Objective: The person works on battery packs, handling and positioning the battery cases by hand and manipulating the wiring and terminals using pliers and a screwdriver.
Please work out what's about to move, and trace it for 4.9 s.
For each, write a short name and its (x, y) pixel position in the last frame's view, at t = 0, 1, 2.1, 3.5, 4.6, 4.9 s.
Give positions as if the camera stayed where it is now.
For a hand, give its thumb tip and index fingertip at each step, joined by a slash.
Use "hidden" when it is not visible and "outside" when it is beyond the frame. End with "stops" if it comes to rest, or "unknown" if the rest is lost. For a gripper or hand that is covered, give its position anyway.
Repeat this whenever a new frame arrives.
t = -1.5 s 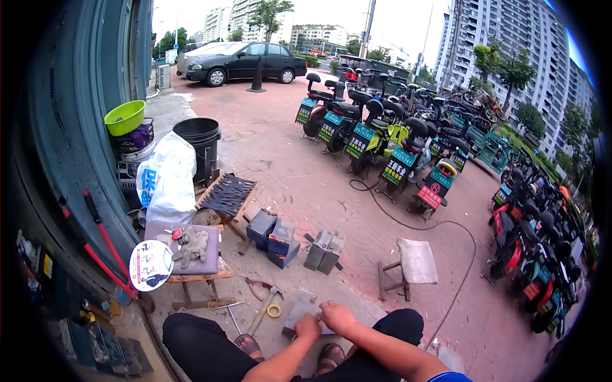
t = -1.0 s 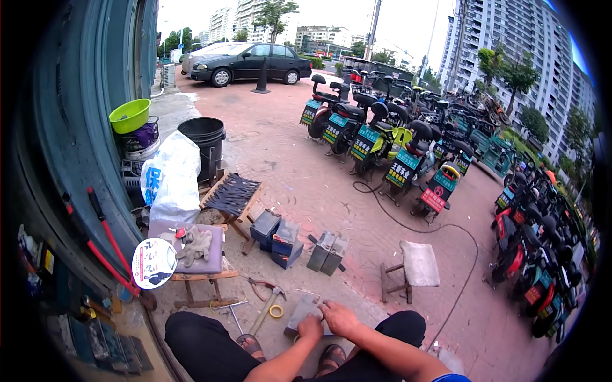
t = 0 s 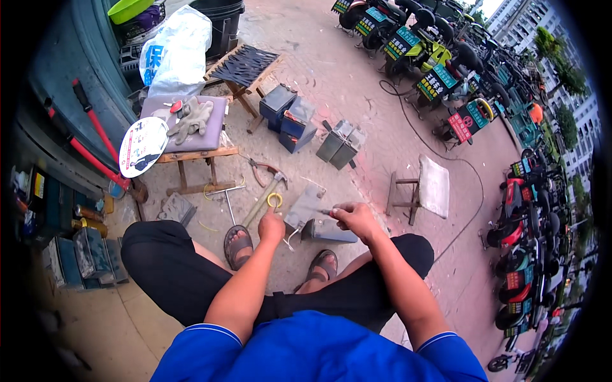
red-handled screwdriver: (335, 211) (325, 220) (318, 226) (309, 230) (315, 232) hidden
left hand: (283, 212)/(276, 209) (304, 221)/(291, 217) (302, 222)/(290, 217) (307, 232)/(293, 218) stops
right hand: (336, 211)/(336, 212) (329, 219)/(329, 215) (327, 233)/(322, 232) (311, 234)/(315, 233) (319, 239)/(320, 241) (317, 236)/(319, 236)

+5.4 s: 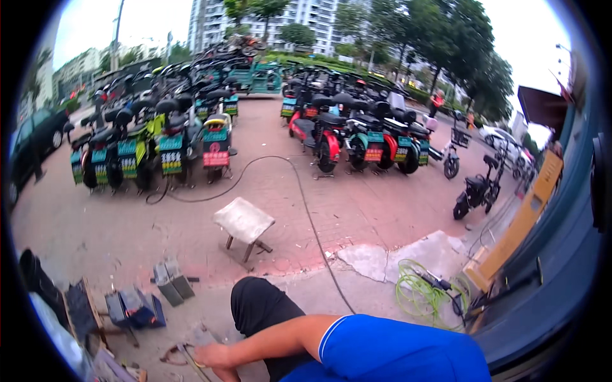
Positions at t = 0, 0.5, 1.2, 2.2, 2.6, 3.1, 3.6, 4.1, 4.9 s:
red-handled screwdriver: hidden hidden hidden (219, 349) (215, 344) (210, 337) (200, 312) (199, 307) (199, 303)
dusty gray battery: (204, 339) (201, 331) hidden (209, 334) (211, 331) (208, 333) (215, 344) stops
left hand: (222, 347)/(220, 345) (228, 336)/(228, 337) (227, 348)/(227, 351) (229, 346)/(225, 346) (230, 344)/(227, 342) (222, 339)/(218, 338) (191, 370)/(192, 369) outside (205, 326)/(181, 323)
right hand: (206, 360)/(203, 357) (205, 353)/(204, 351) (224, 355)/(217, 352) (222, 346)/(215, 347) (219, 348)/(213, 346) (203, 333)/(204, 329) (194, 297)/(196, 297) (196, 298)/(201, 298) (199, 301)/(198, 298)

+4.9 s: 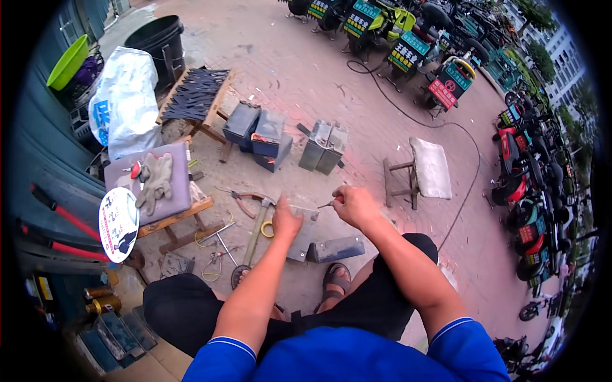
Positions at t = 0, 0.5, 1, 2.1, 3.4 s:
red-handled screwdriver: (334, 202) (333, 194) (335, 194) (324, 210) (321, 215)
short white wire: (304, 209) (304, 209) (305, 210) (310, 193) (311, 192)
left hand: (303, 215)/(284, 193) (314, 218)/(301, 208) (311, 220)/(314, 214) (315, 222)/(313, 215) (317, 223)/(312, 212)
right hand: (336, 201)/(337, 196) (335, 194)/(335, 190) (338, 194)/(338, 190) (330, 208)/(331, 205) (328, 218)/(333, 218)

